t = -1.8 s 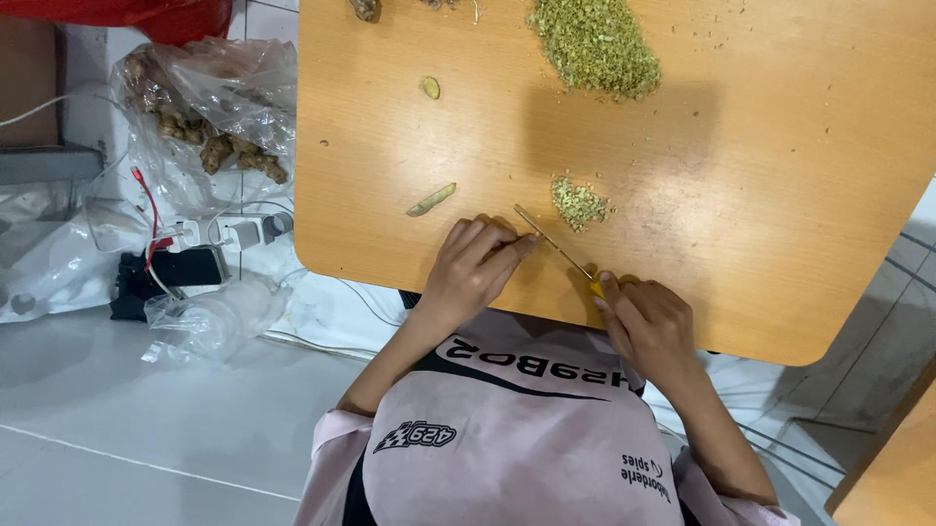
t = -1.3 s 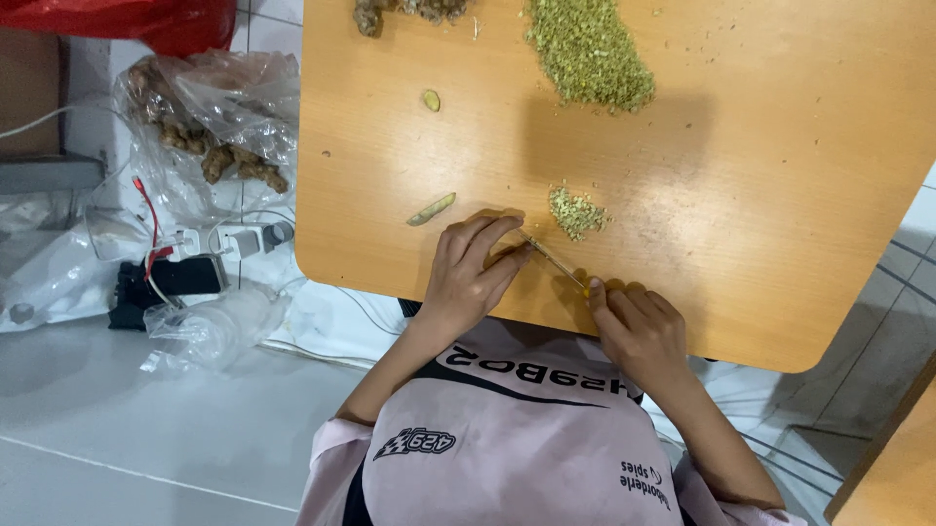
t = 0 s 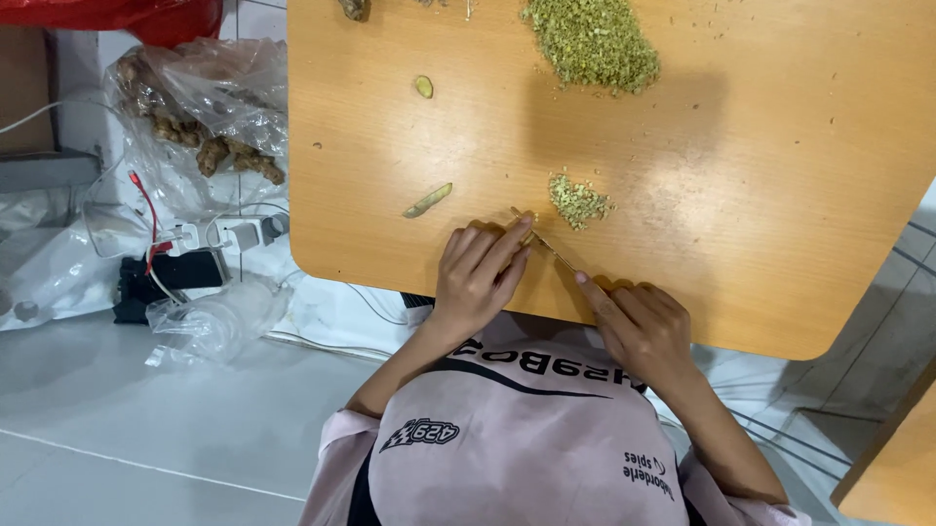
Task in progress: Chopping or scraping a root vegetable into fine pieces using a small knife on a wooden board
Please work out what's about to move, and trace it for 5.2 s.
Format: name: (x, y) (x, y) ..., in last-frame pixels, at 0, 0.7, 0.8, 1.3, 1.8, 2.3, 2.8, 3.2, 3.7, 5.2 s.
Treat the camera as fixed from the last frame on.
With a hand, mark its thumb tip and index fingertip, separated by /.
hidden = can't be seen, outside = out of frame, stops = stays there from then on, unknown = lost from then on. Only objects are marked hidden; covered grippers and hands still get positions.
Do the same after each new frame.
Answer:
small knife with yellow handle: (563, 260) (563, 257) (563, 258) (558, 244) (547, 261) (545, 263) (549, 267) (540, 266) (546, 267) (569, 253)
thin ginger sliver: (528, 240) (526, 236) (528, 237) (519, 239) (513, 239) (513, 233) (507, 236) (501, 236) hidden (504, 235)
left hand: (523, 240)/(530, 216) (524, 238)/(529, 226) (523, 239)/(528, 222) (519, 245)/(506, 204) (513, 243)/(506, 206) (505, 237)/(511, 203) (501, 240)/(514, 213) (503, 240)/(504, 214) (500, 238)/(503, 212) (497, 235)/(507, 198)
right hand: (606, 297)/(576, 277) (607, 293)/(576, 277) (607, 294)/(573, 278) (592, 291)/(572, 261) (580, 296)/(557, 274) (575, 299)/(556, 281) (580, 307)/(556, 282) (570, 302)/(547, 283) (579, 308)/(557, 274) (599, 308)/(590, 267)

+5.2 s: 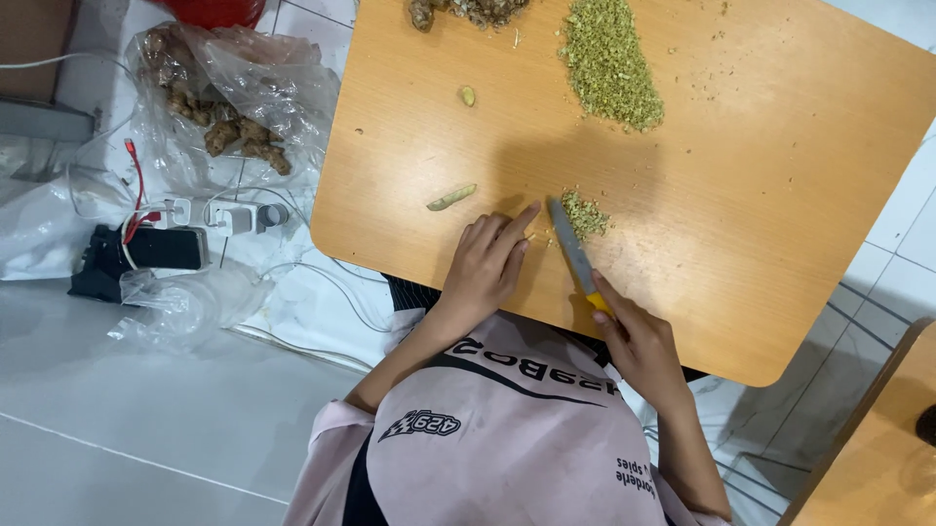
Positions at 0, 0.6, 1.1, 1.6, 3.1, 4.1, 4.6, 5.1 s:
small knife with yellow handle: (579, 264) (561, 274) stops
left hand: (523, 237)/(541, 203) (521, 243)/(535, 221) (521, 241)/(534, 226) (525, 242)/(536, 224) (524, 241)/(533, 217) (523, 241)/(537, 215) (525, 241)/(530, 222) (524, 242)/(536, 215)
right hand: (601, 316)/(598, 278) (583, 312)/(570, 283) (584, 305)/(566, 288) (584, 305)/(566, 295) (583, 305)/(562, 282) stops

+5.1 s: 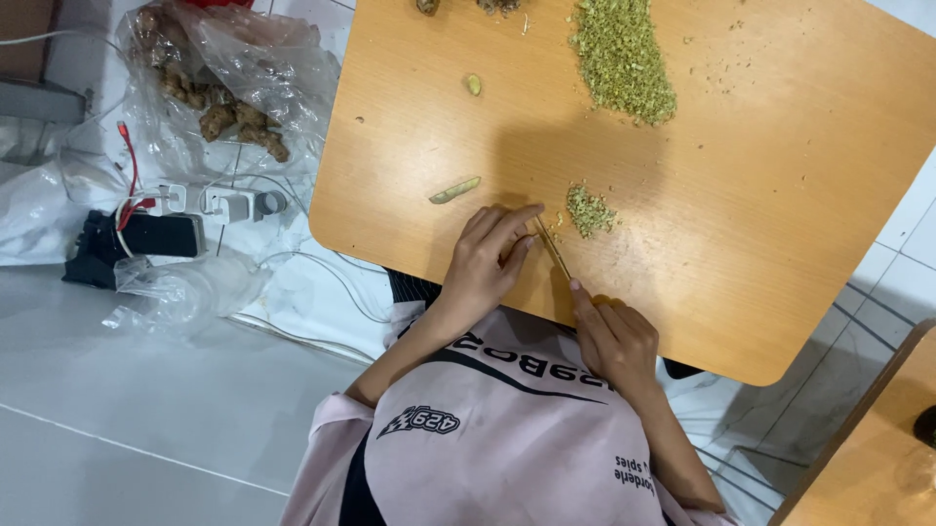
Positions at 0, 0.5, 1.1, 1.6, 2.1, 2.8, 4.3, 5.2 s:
left hand: (527, 235)/(541, 208) (529, 238)/(537, 204) (531, 238)/(535, 203) (526, 233)/(530, 205) (529, 236)/(537, 209) (532, 240)/(531, 206) (529, 242)/(529, 198) (527, 245)/(533, 237)

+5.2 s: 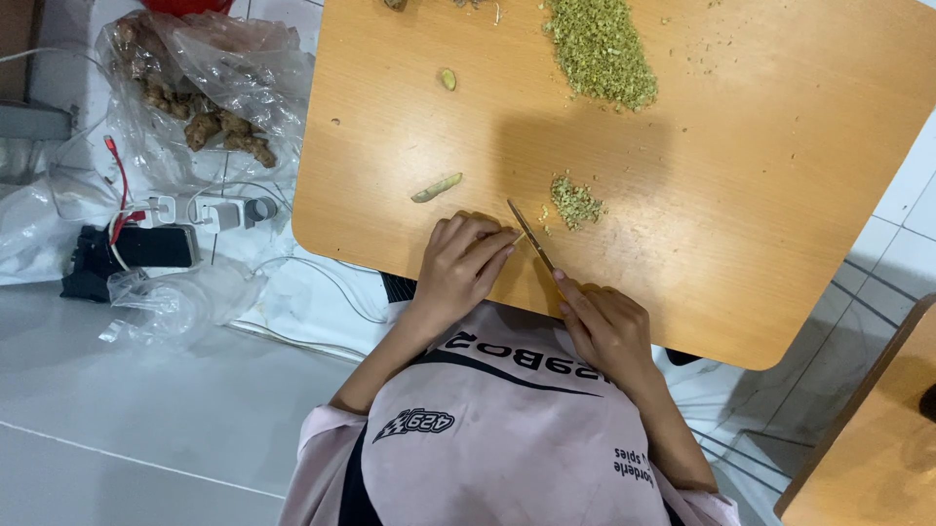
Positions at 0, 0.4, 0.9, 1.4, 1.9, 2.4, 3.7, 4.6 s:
left hand: (511, 244)/(516, 236) (513, 240)/(512, 222) (512, 236)/(509, 202) (515, 238)/(514, 205) (514, 240)/(512, 205) (513, 239)/(508, 207) (513, 239)/(503, 205) (514, 241)/(503, 198)

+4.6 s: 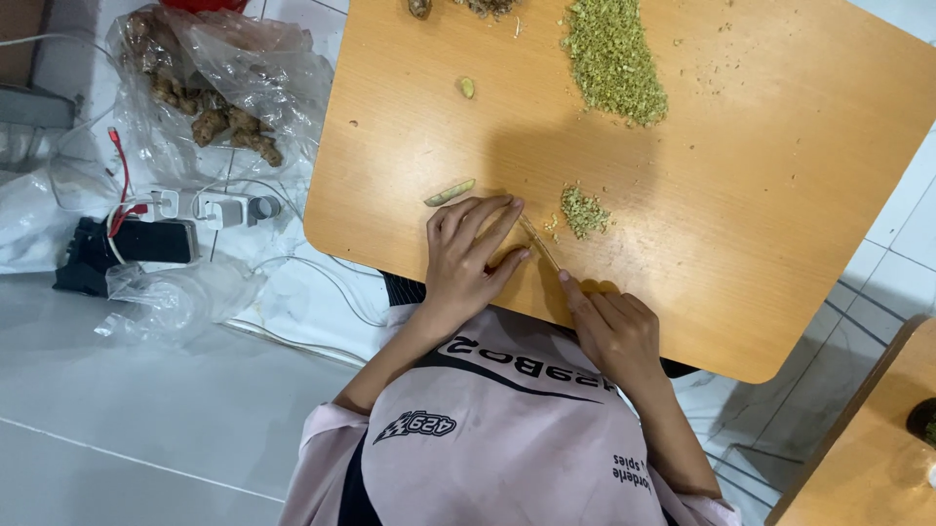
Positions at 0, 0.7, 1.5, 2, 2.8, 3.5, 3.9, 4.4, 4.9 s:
small knife with yellow handle: (550, 259) (555, 266) (571, 262) (551, 266) (548, 262) (564, 261) (550, 262) stops
left hand: (528, 246)/(522, 203) (521, 240)/(523, 217) (516, 243)/(528, 217) (518, 250)/(533, 227) (512, 253)/(536, 238) stops

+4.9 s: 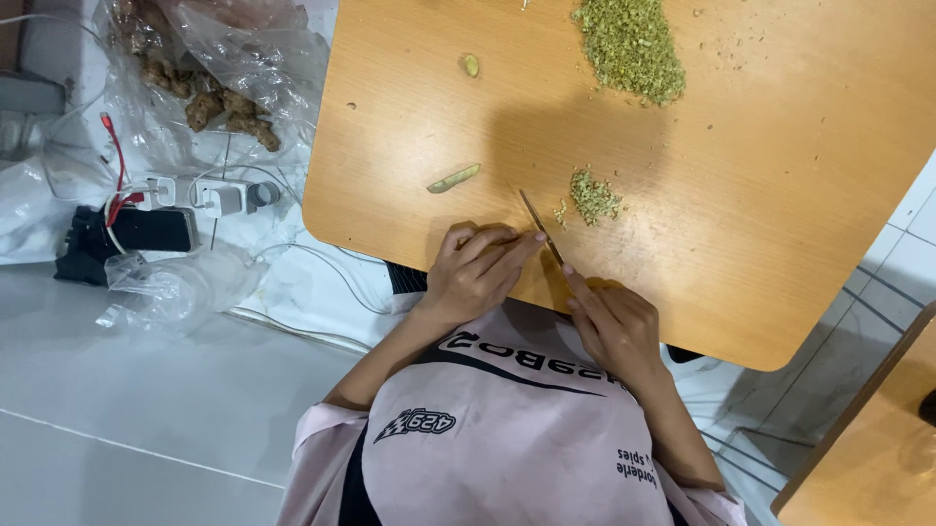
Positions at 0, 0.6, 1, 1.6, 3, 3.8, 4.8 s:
small knife with yellow handle: (556, 253) (558, 246) (553, 253) (566, 243) (551, 249) (674, 153) (631, 166)
left hand: (526, 245)/(544, 230) (525, 253)/(545, 235) (525, 255)/(550, 233) (521, 249)/(544, 235) (524, 245)/(551, 229) (571, 191)/(588, 181) (551, 135)/(560, 134)
right hand: (576, 291)/(561, 266) (578, 286)/(562, 260) (572, 292)/(559, 267) (585, 286)/(573, 260) (570, 287)/(554, 265) (711, 193)/(709, 165) (660, 183)/(661, 174)

